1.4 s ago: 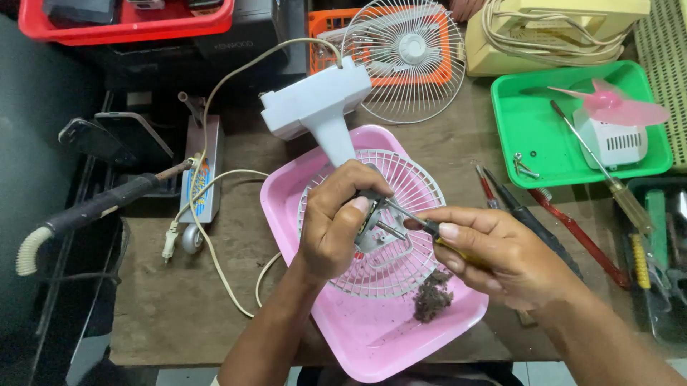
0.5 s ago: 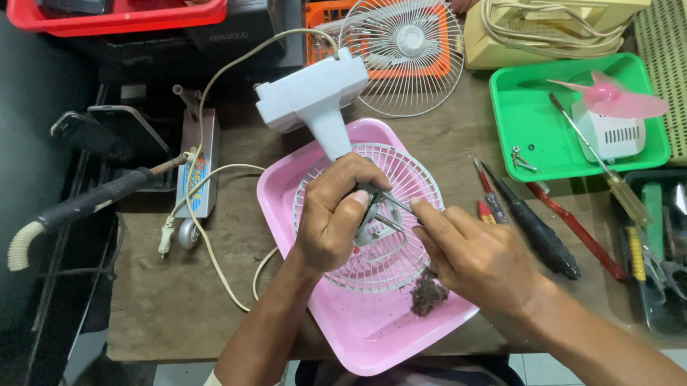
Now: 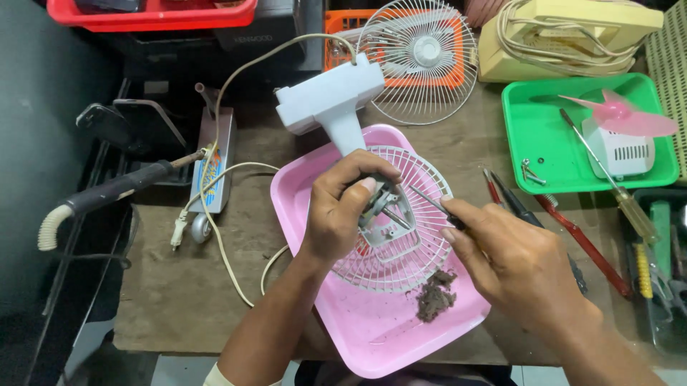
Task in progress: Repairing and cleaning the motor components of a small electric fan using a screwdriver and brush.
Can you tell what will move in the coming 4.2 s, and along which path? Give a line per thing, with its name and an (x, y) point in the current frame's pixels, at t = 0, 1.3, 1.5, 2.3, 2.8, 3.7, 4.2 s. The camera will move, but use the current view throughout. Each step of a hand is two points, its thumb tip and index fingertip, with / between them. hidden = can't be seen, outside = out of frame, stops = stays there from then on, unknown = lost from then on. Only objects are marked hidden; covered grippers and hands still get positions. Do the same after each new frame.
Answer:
metal fan motor with yellow coil: (374, 199) (344, 189) (343, 186) (345, 188) (348, 188) (363, 197) (367, 196)
yellow-handled screwdriver: (456, 222) (383, 236) (388, 237) (388, 234) (392, 238) (416, 248) (413, 249)
left hand: (369, 184)/(395, 178) (325, 157)/(355, 155) (323, 154)/(352, 152) (326, 155)/(358, 155) (328, 155)/(360, 155) (354, 173)/(386, 170) (355, 178)/(386, 173)
right hand: (449, 233)/(447, 204) (395, 254)/(380, 221) (398, 260)/(382, 222) (398, 255)/(387, 217) (399, 259)/(388, 224) (424, 256)/(393, 245) (417, 266)/(394, 235)

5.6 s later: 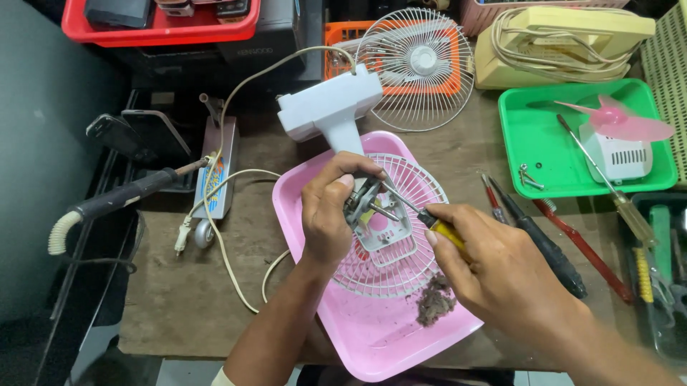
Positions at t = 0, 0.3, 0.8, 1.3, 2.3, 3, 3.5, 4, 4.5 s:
metal fan motor with yellow coil: (362, 200) (363, 202) (374, 211) (378, 213) (382, 206) (382, 203) (349, 194) (389, 209) (401, 220)
yellow-handled screwdriver: (433, 222) (434, 224) (441, 225) (439, 228) (500, 241) (567, 240) stops
left hand: (349, 182)/(379, 174) (351, 184)/(381, 175) (365, 195)/(395, 188) (367, 201)/(397, 196) (371, 189)/(396, 187) (370, 186)/(394, 184) (322, 159)/(358, 160) (376, 188)/(394, 188) (412, 231)/(416, 212)
right hand: (435, 242)/(428, 212) (434, 243)/(426, 211) (445, 233)/(419, 222) (435, 240)/(416, 216) (477, 241)/(472, 215) (570, 244)/(570, 218) (573, 241)/(571, 232) (501, 296)/(497, 286) outside

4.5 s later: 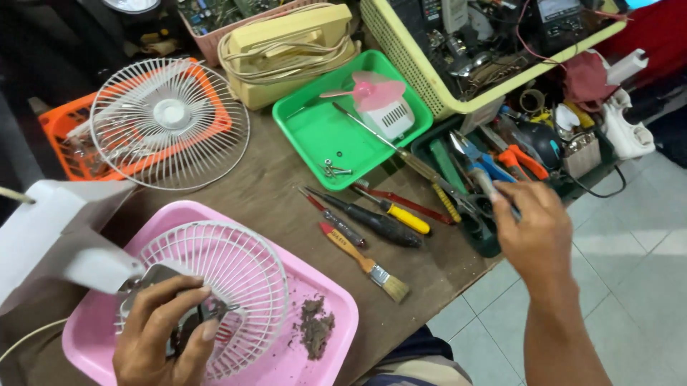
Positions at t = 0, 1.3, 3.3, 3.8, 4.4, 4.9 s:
black-handled screwdriver with removable shaft: hidden hidden (383, 345) (364, 342) (342, 338) (319, 331)
left hand: (210, 315)/(204, 291) (238, 315)/(212, 294) (362, 352)/(356, 327) unknown
right hand: (496, 194)/(499, 181) (494, 225)/(496, 213) (399, 345)/(401, 333) outside (377, 337)/(407, 327) (366, 335)/(382, 333)

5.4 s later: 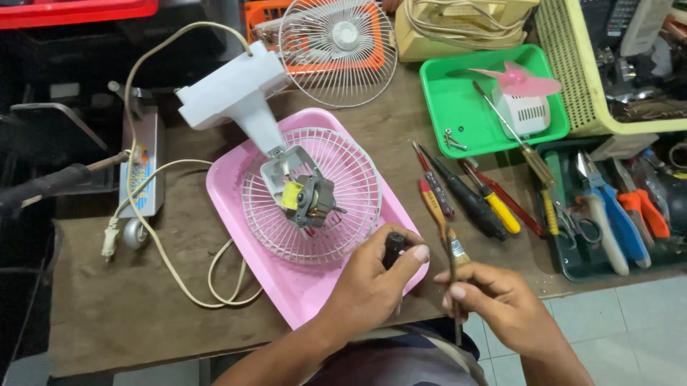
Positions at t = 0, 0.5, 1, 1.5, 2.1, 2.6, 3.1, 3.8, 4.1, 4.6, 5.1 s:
metal fan motor with yellow coil: (309, 200) (309, 200) (309, 200) (309, 200) (309, 200) (312, 201) (304, 189) (268, 168) (262, 171) (267, 180) (270, 185)
black-handled screwdriver with removable shaft: (452, 281) (476, 257) (457, 259) (447, 265) (442, 262) (449, 290) (416, 260) (360, 209) (340, 202) (345, 208) (350, 210)
left hand: (423, 252)/(420, 254) (441, 285)/(412, 290) (445, 294)/(419, 295) (437, 291)/(416, 288) (441, 289)/(423, 273) (343, 250)/(297, 176) (320, 216)/(305, 157) (232, 142)/(264, 123) (253, 165)/(267, 134) (270, 174)/(277, 150) (281, 179)/(283, 156)
right hand: (455, 286)/(443, 282) (507, 242)/(504, 227) (467, 262)/(460, 247) (459, 256)/(449, 254) (459, 254)/(443, 256) (458, 272)/(435, 287) unknown

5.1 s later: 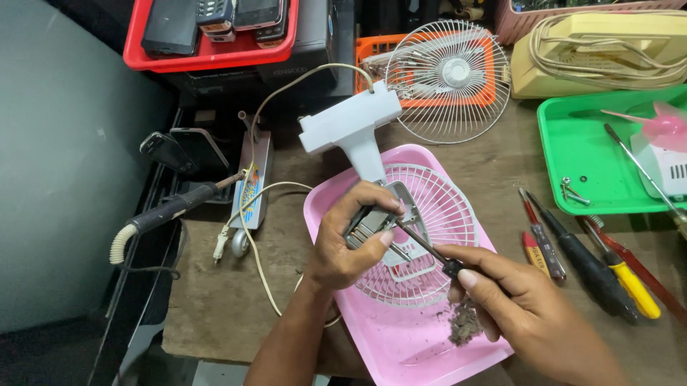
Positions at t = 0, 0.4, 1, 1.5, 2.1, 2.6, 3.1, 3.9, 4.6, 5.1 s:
metal fan motor with yellow coil: (368, 226) (374, 235) (375, 235) (382, 225) (380, 225) (367, 218) (371, 222) (377, 228) (382, 236) (383, 235)
black-handled screwdriver with removable shaft: (450, 266) (455, 271) (439, 257) (462, 257) (461, 258) (475, 286) (441, 298) (434, 294) (438, 295) (431, 296)
left hand: (388, 231)/(395, 210) (389, 235)/(404, 221) (388, 232)/(403, 222) (396, 226)/(408, 214) (390, 227)/(403, 213) (358, 204)/(378, 187) (347, 200)/(386, 201) (366, 214)/(392, 202) (375, 223)/(402, 217) (371, 221)/(400, 217)
right hand: (465, 279)/(435, 249) (464, 279)/(432, 254) (464, 289)/(439, 250) (466, 275)/(451, 244) (453, 268)/(464, 245) (482, 309)/(469, 278) (458, 316)/(439, 284) (451, 303)/(425, 284) (459, 294)/(431, 298) (444, 300)/(420, 292)

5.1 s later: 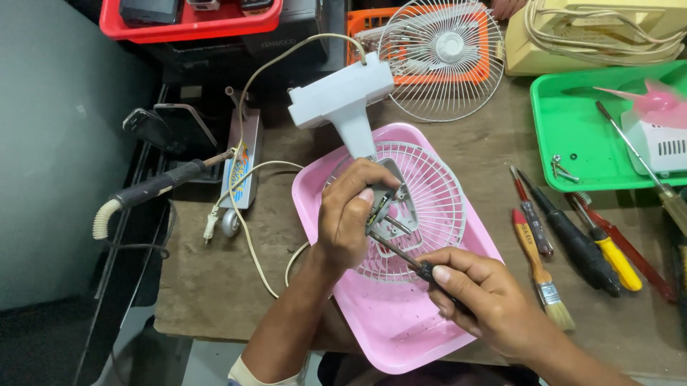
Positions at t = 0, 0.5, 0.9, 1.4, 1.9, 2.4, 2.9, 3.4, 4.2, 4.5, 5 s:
metal fan motor with yellow coil: (377, 209) (380, 208) (377, 207) (352, 195) (330, 180) (323, 184) (334, 178) (339, 180) (336, 187) stops
black-handled screwdriver with removable shaft: (424, 269) (421, 267) (424, 262) (472, 251) (486, 219) (502, 165) (651, 127) (581, 185) (637, 165) (635, 155) (655, 170)
thick black tapered tool: (572, 238) (572, 238) (572, 238) (572, 238) (572, 238) (572, 238) (572, 238) (572, 238) (634, 163) (638, 135) (643, 149)
left hand: (365, 192)/(394, 188) (369, 193)/(397, 187) (365, 192)/(393, 184) (335, 179)/(364, 165) (279, 149)/(325, 146) (287, 158)/(325, 148) (288, 158)/(331, 144) (293, 156)/(334, 146) (294, 156)/(332, 149) stops
right hand: (437, 272)/(413, 266) (431, 281)/(427, 258) (436, 281)/(428, 265) (469, 270)/(474, 236) (462, 239)/(475, 212) (486, 176)/(494, 152) (630, 131)/(637, 117) (567, 198)/(579, 196) (630, 196)/(656, 203) (630, 170)/(672, 165) (611, 260)/(628, 257)

